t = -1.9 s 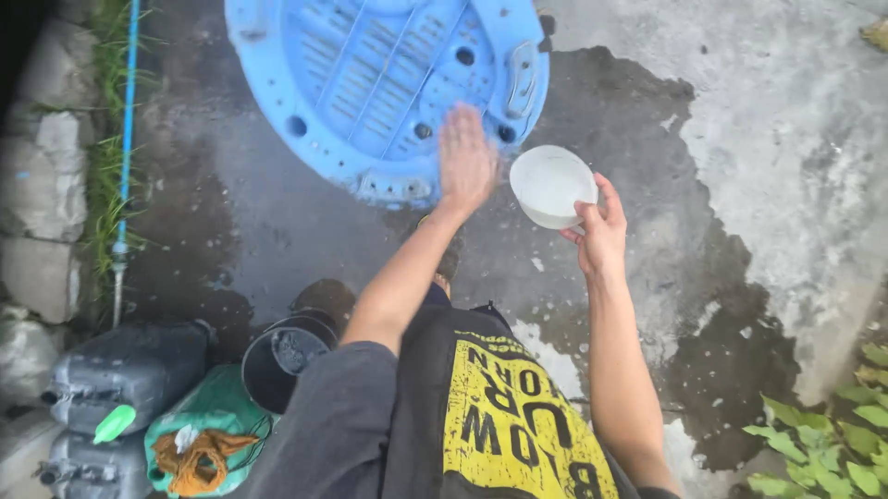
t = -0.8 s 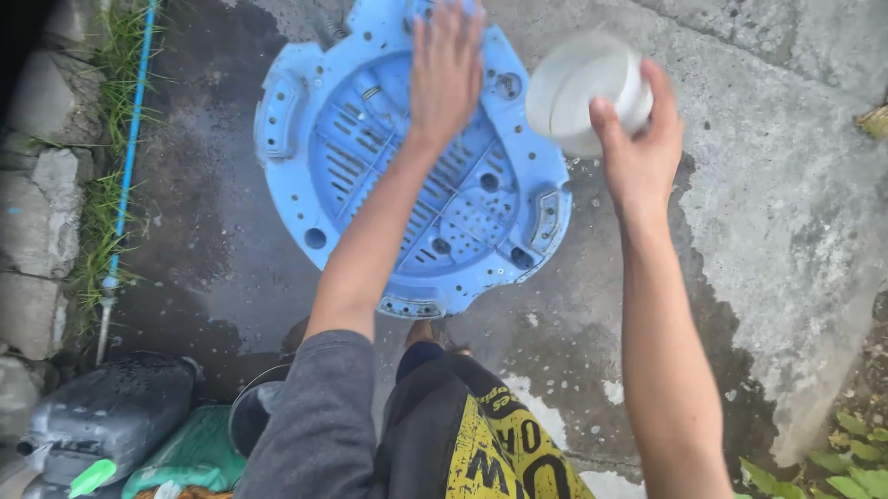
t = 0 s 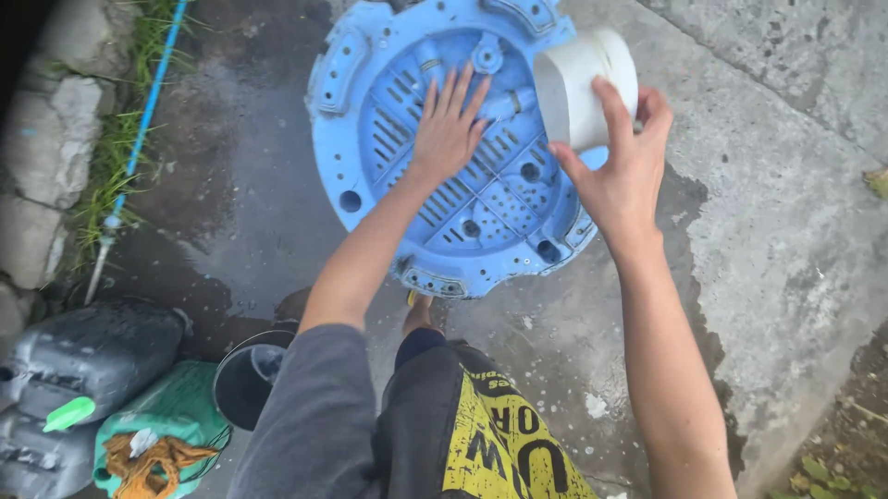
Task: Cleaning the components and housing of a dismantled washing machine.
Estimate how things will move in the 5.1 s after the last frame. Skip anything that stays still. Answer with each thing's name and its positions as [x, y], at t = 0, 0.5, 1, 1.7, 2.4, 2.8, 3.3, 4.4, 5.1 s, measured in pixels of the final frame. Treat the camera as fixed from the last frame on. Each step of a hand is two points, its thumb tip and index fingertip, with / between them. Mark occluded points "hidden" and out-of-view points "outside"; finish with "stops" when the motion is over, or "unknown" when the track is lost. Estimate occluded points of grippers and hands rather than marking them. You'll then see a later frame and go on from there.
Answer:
white plastic container: [586, 90] [528, 212] [364, 364] [293, 353] [310, 406] [458, 335] [506, 336] [521, 360] [467, 350]
left hand: [486, 123]/[488, 78] [444, 209]/[442, 185] [310, 340]/[268, 334] [297, 408]/[293, 401] [256, 415]/[265, 418] [365, 295]/[344, 275] [393, 251]/[380, 223] [424, 308]/[457, 303] [442, 305]/[458, 275]
right hand: [550, 154]/[600, 84] [521, 237]/[567, 194] [377, 380]/[389, 334] [308, 362]/[287, 353] [336, 409]/[322, 380] [487, 355]/[494, 315] [525, 364]/[553, 333] [528, 381]/[563, 363] [465, 370]/[512, 358]

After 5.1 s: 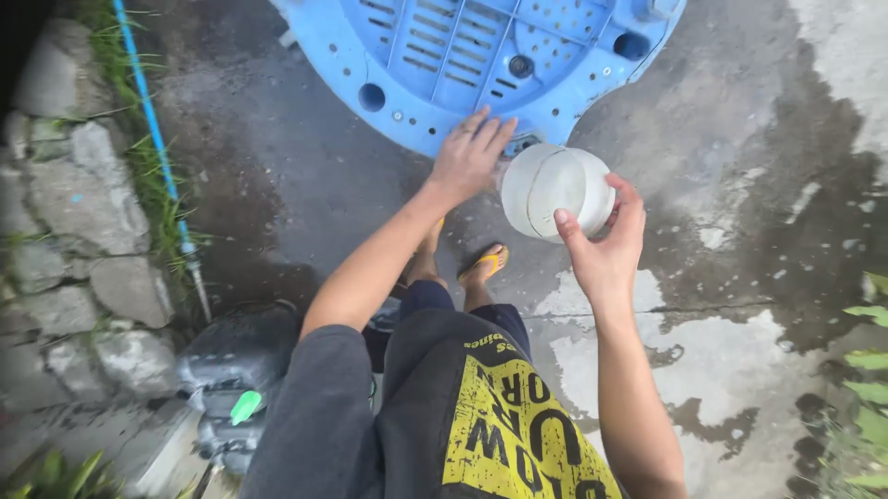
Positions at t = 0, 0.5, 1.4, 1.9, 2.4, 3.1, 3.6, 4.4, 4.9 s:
white plastic container: [558, 193] [659, 129] [509, 116] [380, 250] [385, 319] [380, 322] [394, 78] outside outside
left hand: [508, 166]/[514, 122] [590, 128]/[615, 77] [411, 100]/[375, 49] [311, 247]/[307, 243] [400, 330]/[392, 323] [354, 337]/[348, 333] [317, 88]/[260, 59] outside outside
right hand: [563, 215]/[615, 179] [619, 163]/[715, 131] [498, 173]/[556, 104] [400, 239]/[385, 206] [398, 319]/[372, 312] [395, 306]/[372, 295] [445, 89]/[429, 27] outside outside

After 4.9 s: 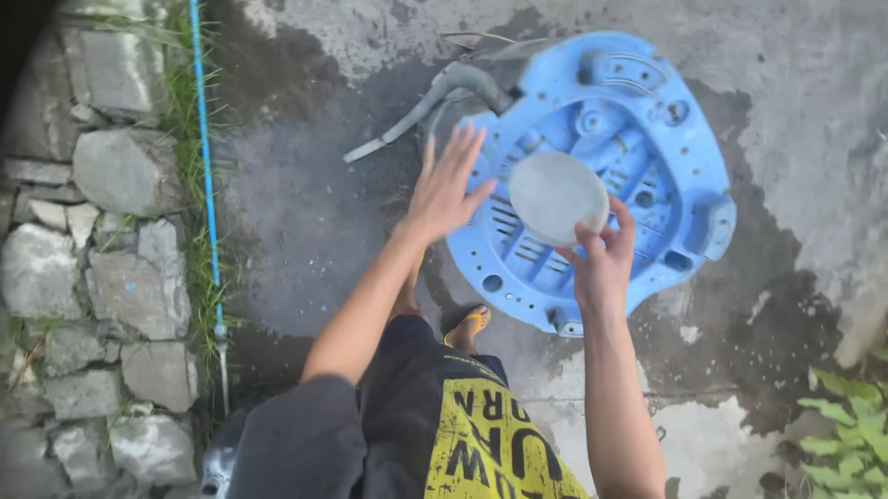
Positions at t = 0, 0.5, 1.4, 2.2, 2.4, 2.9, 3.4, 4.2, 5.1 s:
white plastic container: [558, 198] [682, 145] [823, 166] [729, 314] [607, 394] outside [401, 412] [511, 445] [767, 340]
left hand: [490, 191]/[480, 141] [594, 126]/[612, 71] [640, 203]/[674, 163] [519, 287]/[514, 270] [462, 368]/[457, 357] outside [427, 458]/[419, 454] [459, 427]/[453, 423] [649, 298]/[676, 284]
right hand: [582, 230]/[609, 204] [676, 170]/[730, 161] [737, 192]/[844, 176] [643, 305]/[705, 275] [578, 362]/[596, 323] [476, 473]/[462, 449] [411, 396]/[395, 396] [539, 429]/[517, 397] [773, 361]/[791, 336]

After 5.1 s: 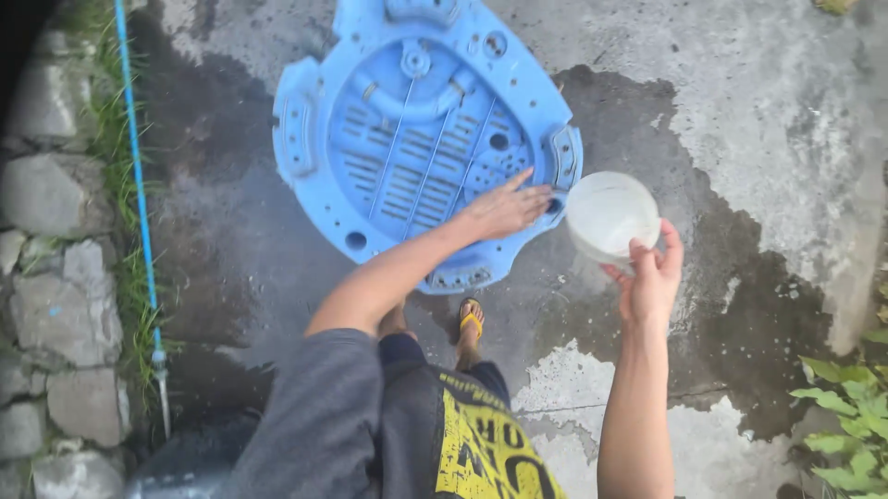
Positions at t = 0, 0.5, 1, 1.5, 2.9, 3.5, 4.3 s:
white plastic container: [612, 218] [629, 170] [545, 38] [412, 87] [377, 386] [358, 424] [358, 424]
washing machine housing with blue base: [427, 139] [427, 139] [427, 139] [427, 139] [427, 139] [427, 139] [385, 158]
left hand: [531, 220]/[553, 201] [568, 116]/[564, 84] [467, 24]/outside [363, 119]/[345, 77] [356, 476]/[351, 474] [393, 451]/[331, 445] [456, 256]/[418, 250]
right hand: [633, 247]/[654, 223] [641, 152]/[679, 136] [513, 24]/outside [357, 130]/[344, 40] [359, 469]/[354, 435] [417, 443]/[399, 413] [522, 190]/[556, 145]

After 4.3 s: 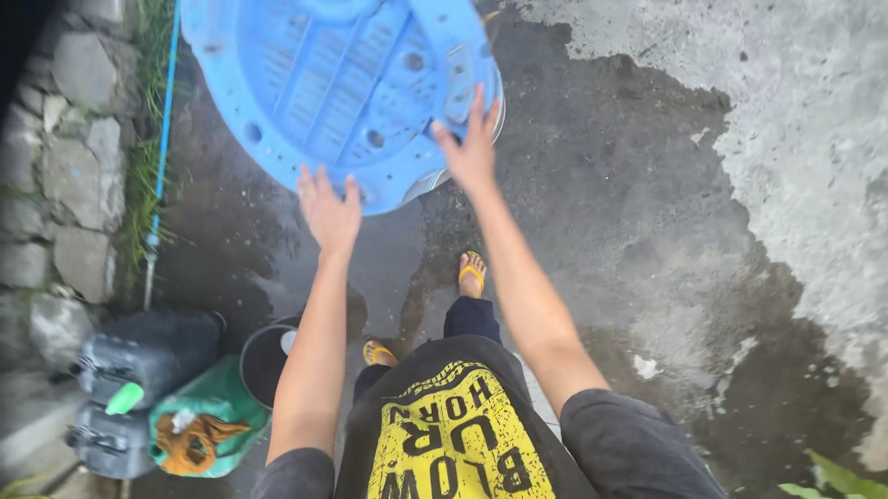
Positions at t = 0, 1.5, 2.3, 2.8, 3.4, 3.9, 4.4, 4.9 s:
washing machine housing with blue base: [347, 80] [370, 50] [463, 35] outside outside outside outside outside
left hand: [355, 177]/[321, 162] [293, 100]/[235, 82] [343, 56]/[271, 52] outside outside outside unknown
right hand: [438, 125]/[486, 83] [428, 125]/[463, 68] [543, 32]/outside [593, 26]/outside outside outside outside outside

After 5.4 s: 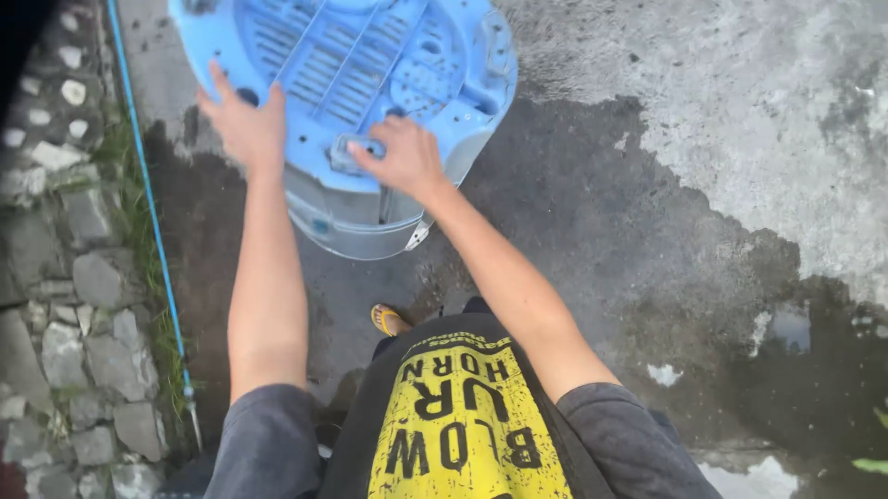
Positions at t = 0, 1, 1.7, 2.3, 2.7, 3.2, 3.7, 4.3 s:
washing machine housing with blue base: [347, 83] [373, 76] [358, 79] [325, 84] [247, 114] [128, 152] [98, 148] [81, 185]
left hand: [280, 92]/[209, 67] [321, 97]/[316, 93] [318, 115]/[306, 105] [270, 114]/[214, 84] [189, 162]/[138, 139] [126, 210]/[96, 203] [101, 204]/[81, 204] [96, 246]/[87, 250]
right hand: [354, 153]/[377, 146] [408, 158]/[423, 146] [402, 161]/[414, 148] [427, 120]/[437, 92] [353, 141]/[399, 103] [177, 148]/[176, 98] [127, 102]/[89, 55] [82, 137]/[35, 96]

